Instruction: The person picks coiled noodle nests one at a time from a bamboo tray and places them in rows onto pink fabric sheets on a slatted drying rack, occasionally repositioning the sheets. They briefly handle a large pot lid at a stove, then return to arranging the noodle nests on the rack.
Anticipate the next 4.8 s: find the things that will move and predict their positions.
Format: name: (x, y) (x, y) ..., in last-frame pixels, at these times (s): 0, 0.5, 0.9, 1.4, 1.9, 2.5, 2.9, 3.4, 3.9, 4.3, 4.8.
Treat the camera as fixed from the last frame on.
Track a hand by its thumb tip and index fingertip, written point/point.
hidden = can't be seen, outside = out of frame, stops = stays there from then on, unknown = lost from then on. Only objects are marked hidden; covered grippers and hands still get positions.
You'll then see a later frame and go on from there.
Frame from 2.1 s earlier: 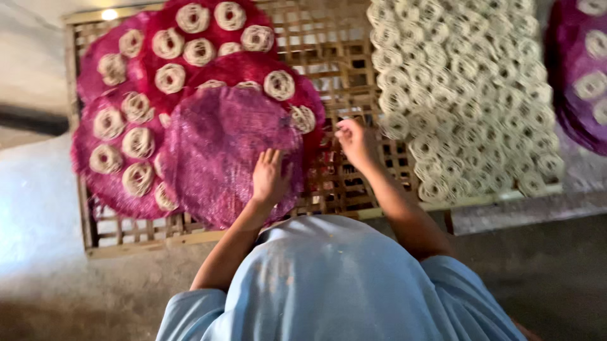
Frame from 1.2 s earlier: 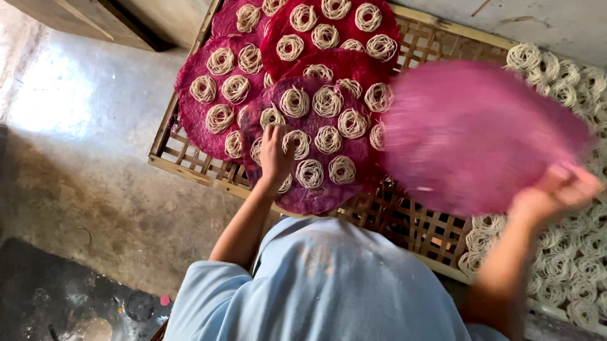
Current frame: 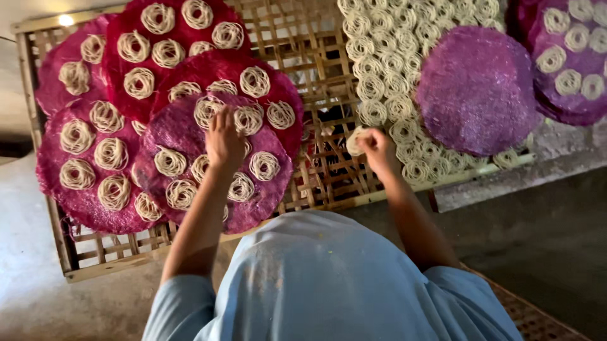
pink-purple round sheet: (212, 163) (212, 163) (212, 163) (212, 163) (212, 163) (212, 163) (212, 163) (212, 163) (212, 163) (212, 163) (209, 125)
coiled noodle nest: (359, 141) (380, 132) stops
coiled noodle nest: (247, 119) (249, 118) (322, 154) (383, 152) stops
coiled noodle nest: (264, 166) (264, 166) (264, 166) (265, 166) (312, 186) (390, 174) stops
coiled noodle nest: (209, 112) (209, 112) (209, 112) (209, 112) (209, 112) (209, 112) (215, 113) (225, 110) (332, 4) outside outside
left hand: (246, 131)/(237, 112) (242, 119)/(239, 110) (314, 173)/(313, 148) (256, 166)/(255, 153) (316, 190)/(315, 171) (225, 128)/(215, 113) (207, 110)/(196, 101) (235, 113)/(219, 98) (217, 109)/(198, 87) (209, 113)/(205, 107) (189, 68)/(176, 57)
right hand: (360, 140)/(362, 135) (380, 128)/(391, 116) (335, 155)/(327, 152) (387, 152)/(391, 143) (330, 176)/(319, 171) (394, 176)/(402, 160) (323, 149)/(323, 137) (257, 117)/(254, 120) (328, 0)/outside outside (319, 54)/(321, 40)

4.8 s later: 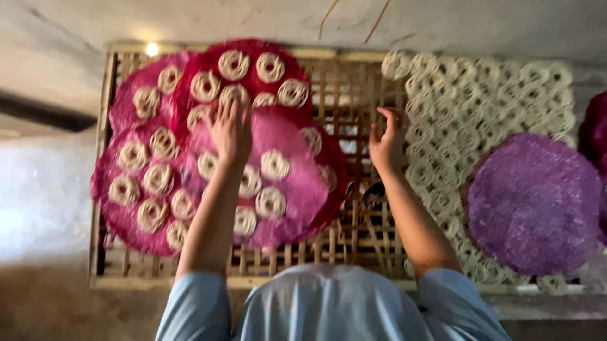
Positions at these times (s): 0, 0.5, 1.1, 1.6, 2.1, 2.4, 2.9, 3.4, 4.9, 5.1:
coiled noodle nest: (274, 165) (277, 159) (372, 120) (393, 83) stops
coiled noodle nest: (209, 166) (209, 166) (209, 166) (212, 169) (306, 162) (377, 127) (392, 104) stops
coiled noodle nest: (247, 181) (247, 181) (247, 181) (247, 181) (247, 181) (247, 181) (247, 181) (328, 168) (393, 120) (393, 120)
coiled noodle nest: (270, 203) (270, 203) (270, 203) (270, 203) (270, 203) (270, 203) (270, 203) (270, 203) (391, 141) (392, 141)
coiled noodle nest: (210, 231) (210, 231) (210, 231) (210, 231) (210, 231) (210, 231) (210, 231) (210, 231) (210, 231) (220, 196)
left hand: (249, 111)/(240, 98) (273, 161)/(267, 149) (240, 166)/(214, 145) (207, 167)/(201, 164) (297, 159)/(298, 150) (258, 167)/(252, 155) (237, 176)/(231, 175) (313, 188)/(313, 174) (228, 193)/(217, 177) (218, 183)/(205, 173)
right hand: (374, 121)/(380, 111) (339, 178)/(338, 172) (369, 115)/(369, 111) (393, 81)/(403, 63) (322, 158)/(312, 153) (375, 123)/(373, 123) (398, 98)/(403, 96) (336, 160)/(333, 164) (391, 137)/(395, 122) (396, 140)/(404, 123)

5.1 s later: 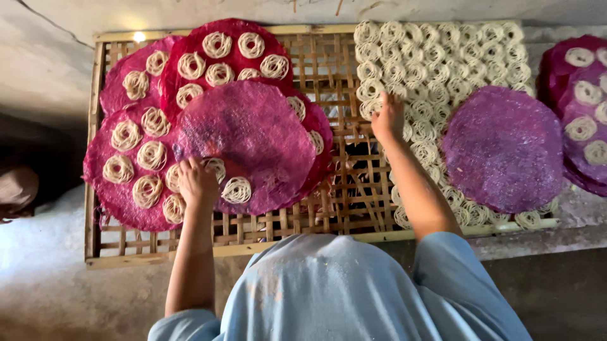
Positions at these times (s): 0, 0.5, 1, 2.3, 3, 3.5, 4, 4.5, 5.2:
pink-purple round sheet: (244, 147) (244, 147) (244, 147) (244, 147) (242, 149) (319, 124) (539, 162) (512, 157) (512, 157)
coiled noodle nest: (212, 170) (215, 175) (350, 148) (376, 131) stops
coiled noodle nest: (236, 189) (236, 189) (242, 192) (369, 151) stops
coiled noodle nest: hidden hidden hidden hidden hidden hidden (306, 143) (308, 144) (372, 173)
left hand: (210, 165)/(196, 157) (215, 174)/(211, 176) (256, 196)/(245, 174) (303, 199)/(304, 182) (291, 200)/(290, 184) (280, 194)/(278, 181) (291, 150)/(289, 135) (309, 141)/(303, 131) (288, 172)/(286, 153)
right hand: (376, 111)/(381, 93) (294, 177)/(292, 170) (347, 147)/(346, 146) (373, 154)/(376, 139) (319, 143)/(327, 136) (380, 118)/(383, 122) (587, 195)/(605, 202) (348, 169)/(343, 164) (378, 173)/(382, 167)

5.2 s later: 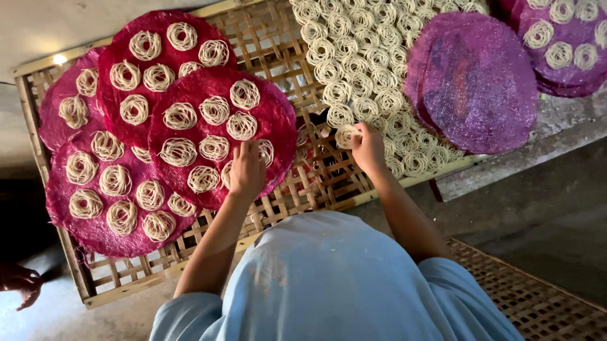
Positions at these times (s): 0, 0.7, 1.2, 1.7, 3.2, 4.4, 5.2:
coiled noodle nest: (347, 136) (358, 132) (356, 131) (367, 136) (353, 131) stops
coiled noodle nest: (262, 152) (311, 178) (273, 170) (272, 172) (358, 156) (363, 151) (363, 151)
coiled noodle nest: (231, 174) (231, 174) (231, 174) (231, 174) (236, 174) (344, 181) (369, 177)
left hand: (263, 159)/(255, 141) (307, 183)/(307, 176) (269, 174)/(262, 158) (265, 177)/(261, 158) (234, 178)/(231, 157) (289, 213)/(289, 192) (234, 139)/(230, 122)
right hand: (352, 135)/(355, 128) (321, 162)/(318, 158) (358, 126)/(359, 121) (370, 128)/(372, 126) (361, 157)/(366, 145) (347, 181)/(348, 172) (375, 172)/(381, 156)

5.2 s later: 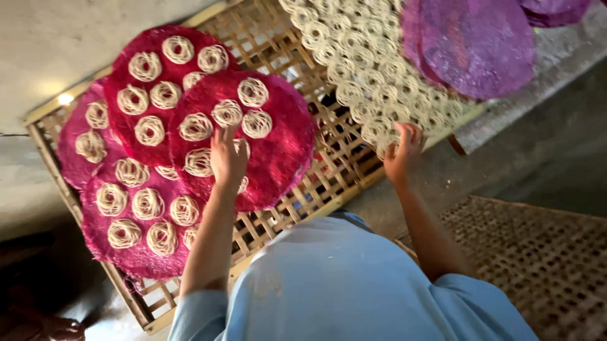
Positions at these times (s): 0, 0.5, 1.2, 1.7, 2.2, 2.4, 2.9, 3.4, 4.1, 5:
coiled noodle nest: (389, 147) (374, 132) (374, 132) hidden hidden hidden hidden hidden hidden hidden
coiled noodle nest: (227, 114) (225, 119) (289, 49) outside stops
coiled noodle nest: (252, 92) (252, 92) (252, 92) (252, 92) (229, 115) (231, 110) (281, 27) (276, 19) (275, 17) (275, 12)
coiled noodle nest: (256, 124) (256, 124) (256, 124) (256, 124) (256, 124) (256, 124) (256, 124) (258, 127) (261, 129) (295, 48)
left hand: (247, 141)/(240, 125) (249, 103)/(238, 97) (259, 115)/(242, 101) (225, 133)/(215, 125) (229, 129)/(222, 130) (243, 126)/(237, 126) (264, 133)/(252, 118) (260, 139)/(249, 128) (261, 139)/(255, 132) (234, 114)/(229, 104)
right hand: (391, 141)/(395, 124) (291, 114)/(287, 107) (287, 48)/(292, 58) outside (275, 13)/outside (267, 92)/(265, 92) (279, 31)/(279, 34) (278, 19)/(282, 13) (276, 14)/(276, 1) (299, 45)/(293, 50)

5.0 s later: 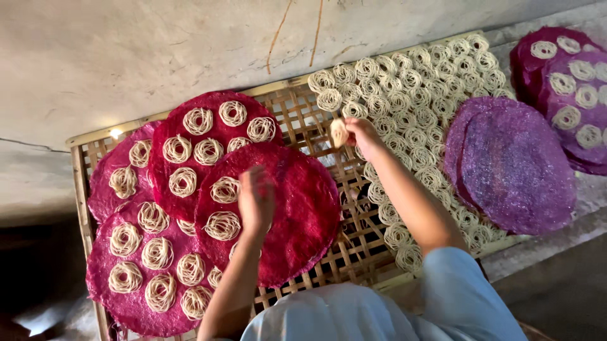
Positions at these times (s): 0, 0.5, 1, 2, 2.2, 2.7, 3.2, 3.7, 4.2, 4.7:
coiled noodle nest: (339, 133) (332, 116) stops
coiled noodle nest: (225, 189) (225, 189) (250, 183) (338, 134) stops
coiled noodle nest: (257, 222) (257, 222) (257, 222) (257, 222) (258, 221) (336, 174) (343, 149) stops
coiled noodle nest: (223, 225) (223, 225) (223, 225) (223, 225) (223, 225) (223, 225) (221, 222) (252, 229) (348, 171) (349, 169)
left hand: (266, 180)/(263, 170) (219, 197)/(209, 190) (259, 178)/(251, 170) (255, 219)/(247, 211) (261, 217)/(256, 213) (282, 208)/(276, 195) (215, 221)/(205, 211) (263, 220)/(260, 217) (254, 246)/(247, 226) (251, 246)/(245, 228)
right hand: (342, 126)/(335, 128) (336, 114)/(338, 101) (302, 162)/(297, 162) (344, 130)/(344, 121) (345, 134)/(347, 124) (332, 170)/(329, 169) (350, 153)/(347, 136) (302, 203)/(296, 207) (347, 160)/(347, 158) (362, 157)/(362, 153)

